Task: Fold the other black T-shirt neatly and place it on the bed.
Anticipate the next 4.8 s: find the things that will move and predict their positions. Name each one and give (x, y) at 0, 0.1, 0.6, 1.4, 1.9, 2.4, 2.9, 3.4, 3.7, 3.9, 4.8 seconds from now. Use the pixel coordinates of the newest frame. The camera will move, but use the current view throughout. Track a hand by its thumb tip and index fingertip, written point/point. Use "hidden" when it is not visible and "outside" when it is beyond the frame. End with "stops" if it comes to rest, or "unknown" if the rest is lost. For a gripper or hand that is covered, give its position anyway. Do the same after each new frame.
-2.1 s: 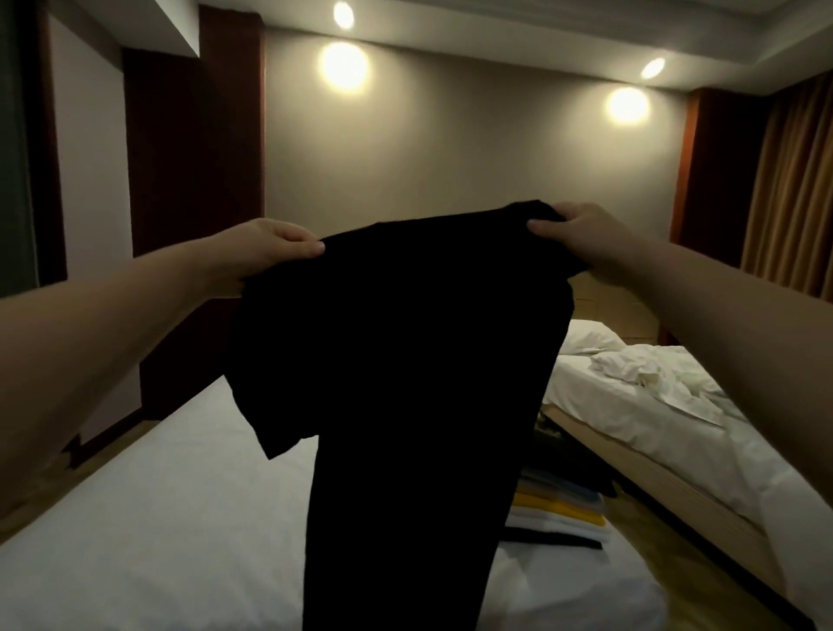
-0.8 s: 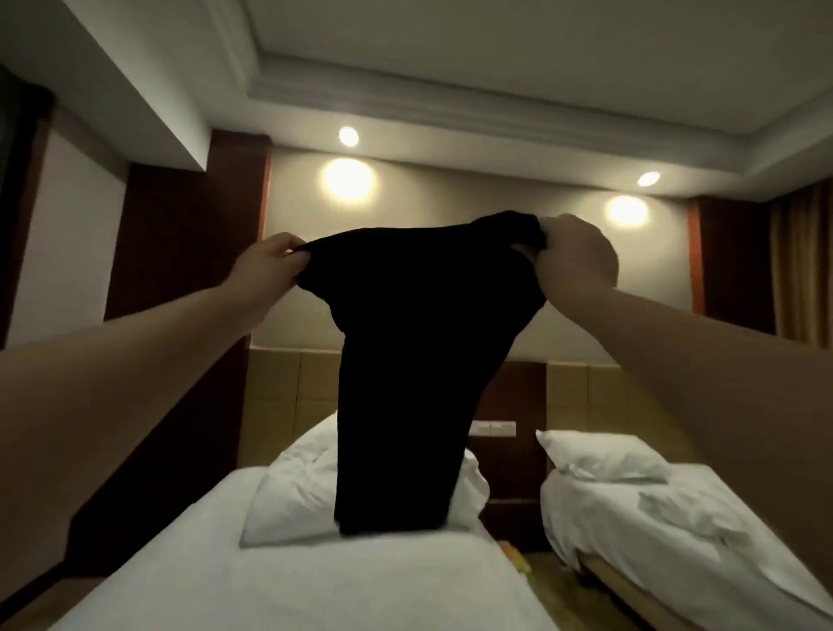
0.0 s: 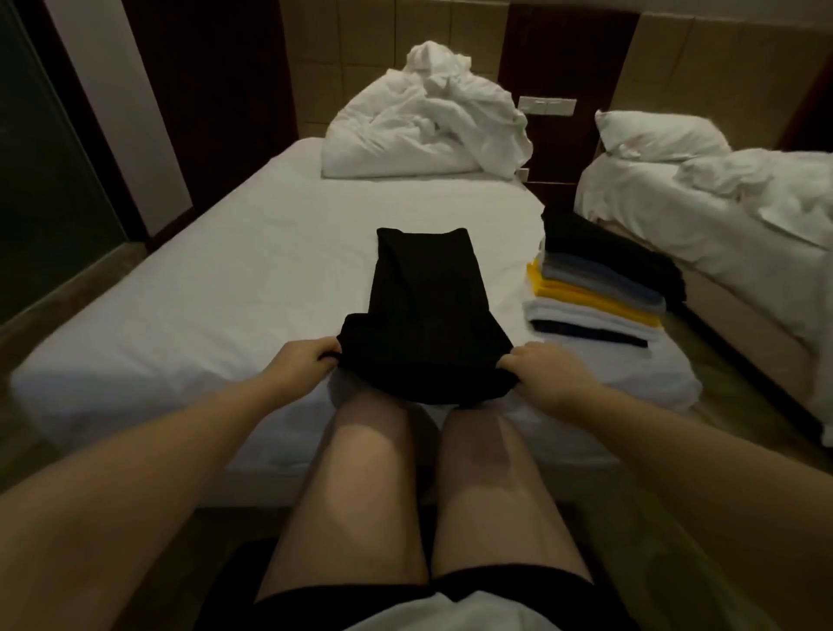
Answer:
black T-shirt: (427, 319) (426, 319) (430, 344) (433, 361) (430, 362) (437, 368) (441, 357) stops
left hand: (331, 358)/(342, 356) (333, 356)/(343, 354) (333, 407)/(334, 408) (334, 430)/(341, 432) (323, 437)/(335, 434) (336, 378)/(323, 342) (422, 423)/(412, 371) (401, 444)/(387, 387) (389, 442)/(386, 393) (386, 439)/(390, 403) (378, 456)/(387, 436)
right hand: (508, 369)/(494, 363) (507, 371)/(494, 362) (518, 429)/(503, 421) (548, 468)/(502, 427) (408, 423)/(400, 400) (355, 450)/(372, 411) (451, 415)/(444, 421) (430, 403)/(436, 379) (422, 411)/(432, 371) (428, 397)/(417, 370) (476, 473)/(460, 443)

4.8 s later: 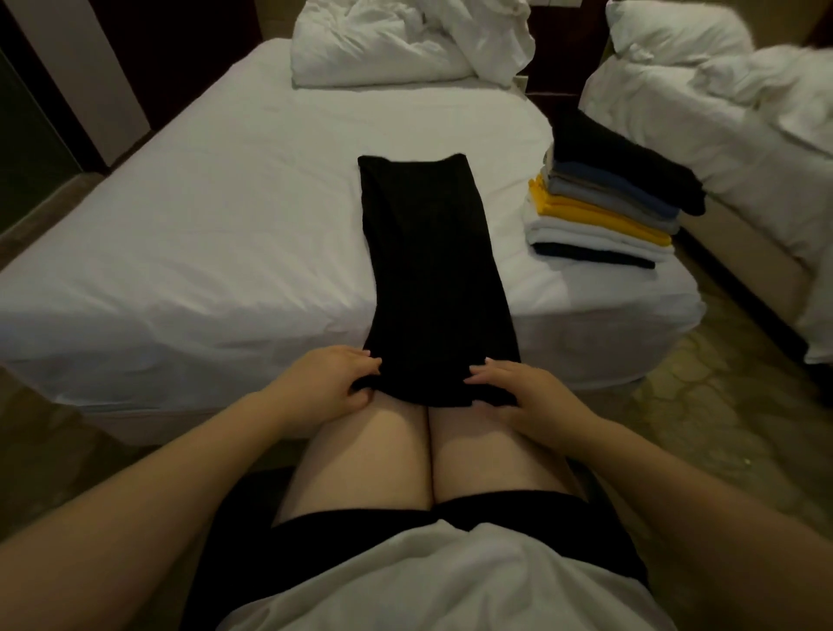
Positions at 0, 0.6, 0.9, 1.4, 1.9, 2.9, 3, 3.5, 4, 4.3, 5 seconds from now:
black T-shirt: (433, 284) (435, 299) (432, 288) (437, 277) (438, 244) (420, 247) (421, 241) (420, 240) (423, 227) (424, 240) (427, 260)
left hand: (375, 388)/(383, 368) (364, 416)/(379, 406) (353, 384)/(353, 377) (372, 318)/(373, 333) (378, 226)/(376, 240) (392, 185)/(400, 196) (395, 169)/(406, 177) (385, 187)/(405, 198) (370, 283)/(369, 255) (358, 294)/(355, 279) (336, 311)/(363, 282)
right hand: (478, 402)/(461, 372) (523, 383)/(502, 364) (538, 368)/(533, 370) (517, 312)/(515, 320) (513, 215)/(511, 221) (452, 187)/(450, 195) (462, 170)/(455, 178) (464, 198)/(460, 206) (480, 279)/(495, 258) (485, 299)/(495, 288) (496, 330)/(480, 303)

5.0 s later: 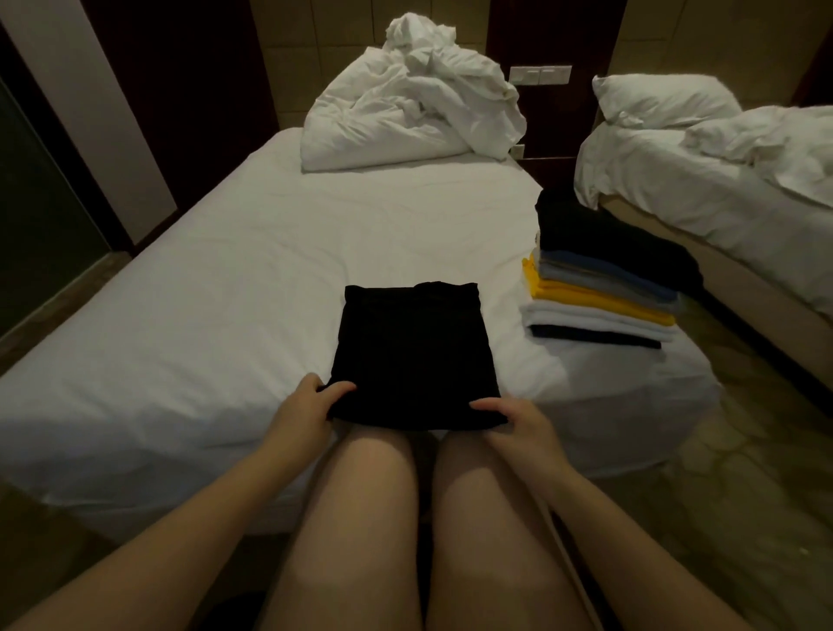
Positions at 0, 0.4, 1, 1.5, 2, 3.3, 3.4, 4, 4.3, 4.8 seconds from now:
black T-shirt: (414, 358) (411, 344) (419, 324) (420, 339) (422, 335) (423, 335) (425, 335) (558, 247) (646, 182) (594, 242)
left hand: (320, 415)/(350, 381) (323, 387)/(326, 384) (350, 317)/(346, 325) (340, 320)/(350, 324) (357, 290)/(358, 303) (388, 313)/(365, 296) (389, 314)/(373, 290) (499, 216)/(489, 174) (592, 145)/(577, 109) (561, 212)/(547, 189)
right hand: (489, 433)/(470, 402) (492, 397)/(485, 383) (518, 334)/(515, 334) (506, 320)/(505, 324) (481, 289)/(485, 306) (451, 322)/(474, 299) (456, 321)/(467, 300) (612, 236)/(643, 180) (705, 171)/(735, 127) (636, 243)/(647, 224)

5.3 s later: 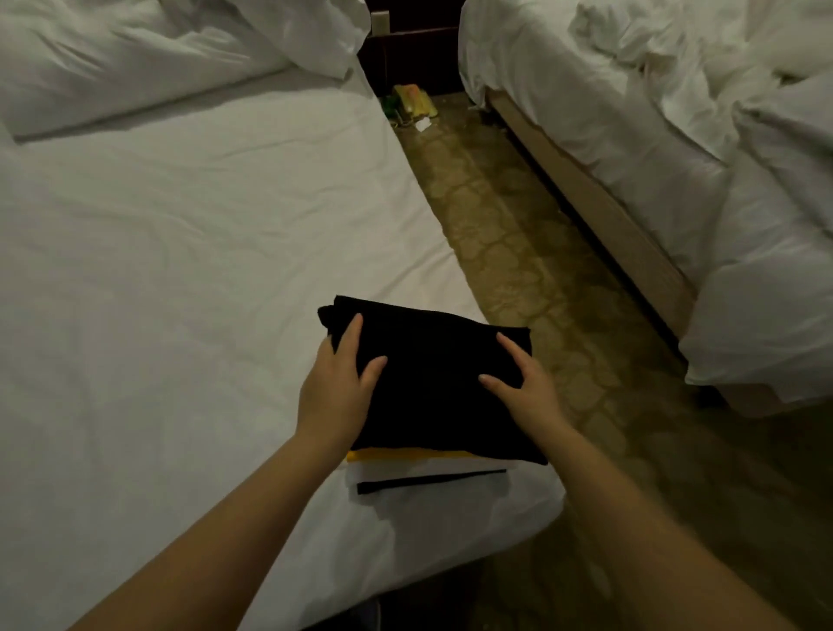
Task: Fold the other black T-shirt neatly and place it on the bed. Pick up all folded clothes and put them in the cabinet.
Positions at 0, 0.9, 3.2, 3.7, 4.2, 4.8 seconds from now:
black T-shirt: (436, 380) (426, 388) outside outside outside hidden
stack of folded clothes: (427, 466) (427, 466) outside outside outside hidden
left hand: (382, 348)/(358, 306) (408, 363)/(397, 353) outside outside unknown
right hand: (480, 372)/(494, 330) (414, 342)/(416, 309) unknown

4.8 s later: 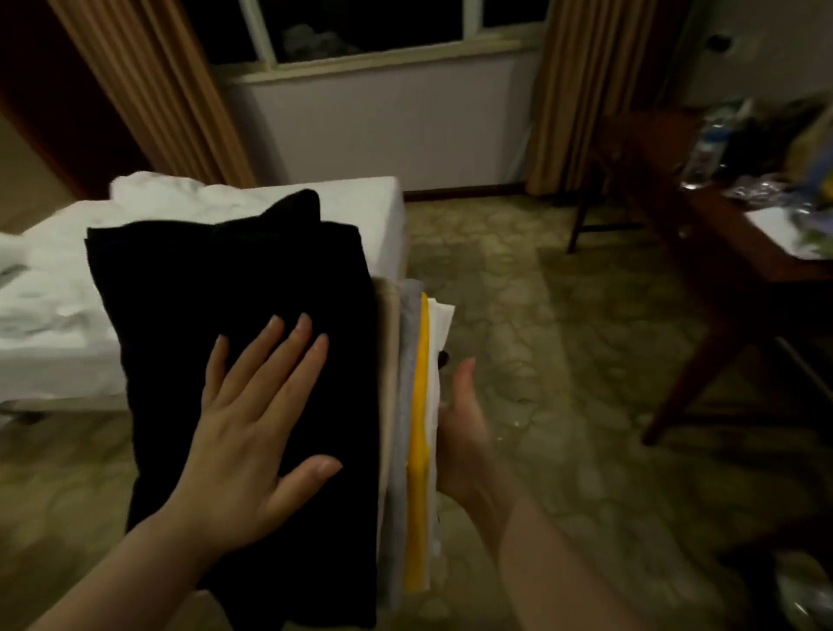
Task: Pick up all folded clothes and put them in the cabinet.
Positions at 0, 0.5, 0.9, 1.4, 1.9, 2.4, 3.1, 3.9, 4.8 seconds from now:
black T-shirt: (247, 416) (557, 337) outside hidden hidden hidden hidden hidden hidden
stack of folded clothes: (409, 442) (680, 459) outside hidden hidden hidden hidden hidden hidden
left hand: (347, 436)/(338, 329) (666, 392)/(686, 307) outside unknown
right hand: (461, 358)/(379, 376) (776, 403)/(649, 369) outside unknown

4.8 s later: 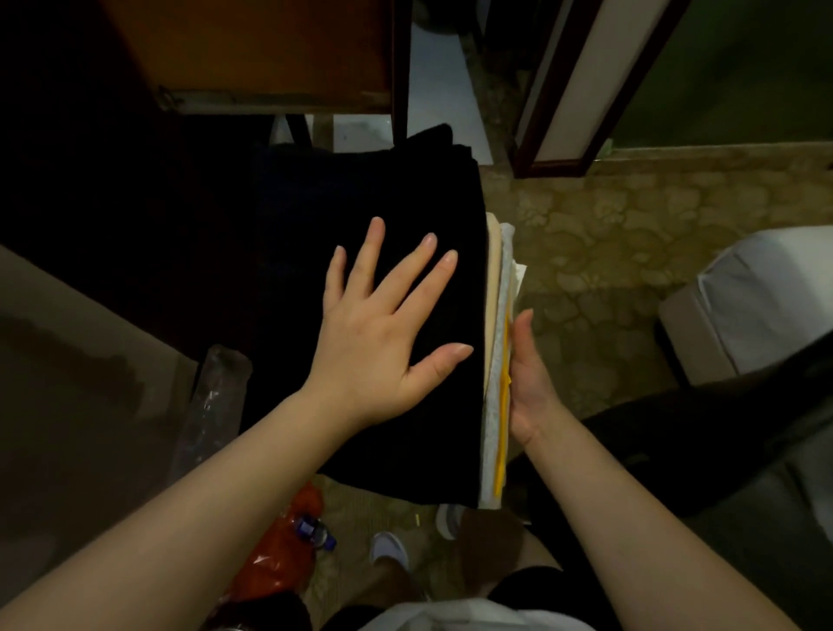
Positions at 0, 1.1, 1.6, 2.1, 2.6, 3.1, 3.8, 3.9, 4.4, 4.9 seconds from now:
black T-shirt: (371, 319) (550, 126) (561, 33) outside outside outside outside outside outside outside
stack of folded clothes: (497, 362) (641, 154) (637, 60) outside outside outside outside outside outside outside
left hand: (470, 329)/(444, 251) (640, 106)/(613, 76) outside outside outside outside outside outside outside outside
right hand: (514, 308)/(440, 313) (653, 126)/(579, 159) (649, 47)/(590, 77) outside outside outside outside outside outside outside

